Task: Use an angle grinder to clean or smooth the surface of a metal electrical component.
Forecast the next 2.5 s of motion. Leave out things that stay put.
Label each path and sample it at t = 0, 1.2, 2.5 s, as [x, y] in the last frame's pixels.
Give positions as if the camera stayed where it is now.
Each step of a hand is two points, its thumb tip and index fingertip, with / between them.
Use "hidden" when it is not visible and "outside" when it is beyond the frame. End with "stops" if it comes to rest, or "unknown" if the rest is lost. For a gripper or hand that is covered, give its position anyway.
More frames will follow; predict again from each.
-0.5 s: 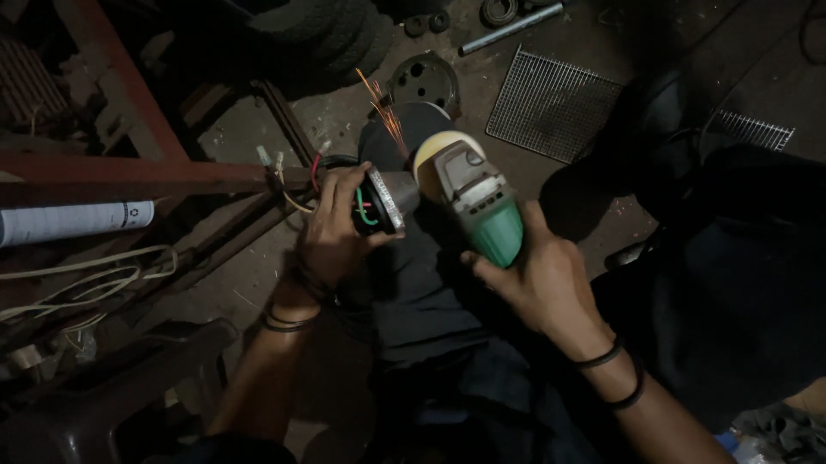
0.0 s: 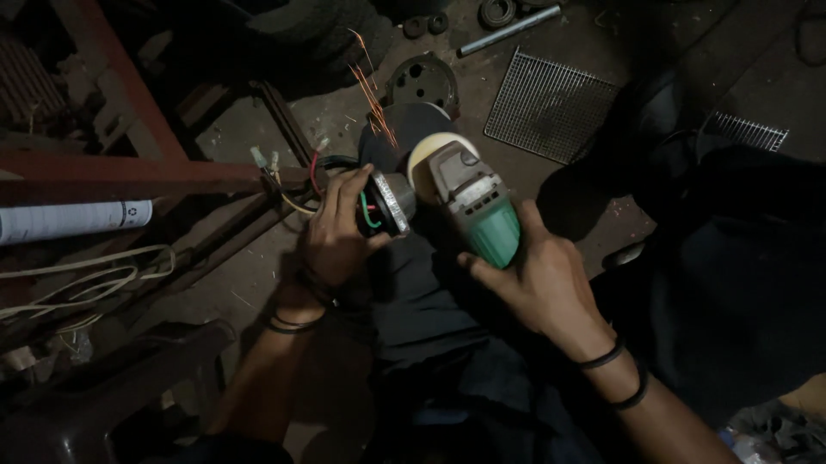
green angle grinder: [469, 197] [453, 192] [436, 194]
metal electrical component with colored wires: [386, 202] [372, 202] [367, 205]
left hand: [400, 233]/[368, 169] [377, 232]/[359, 165] [375, 222]/[355, 165]
right hand: [475, 270]/[511, 203] [459, 258]/[496, 202] [447, 261]/[479, 212]

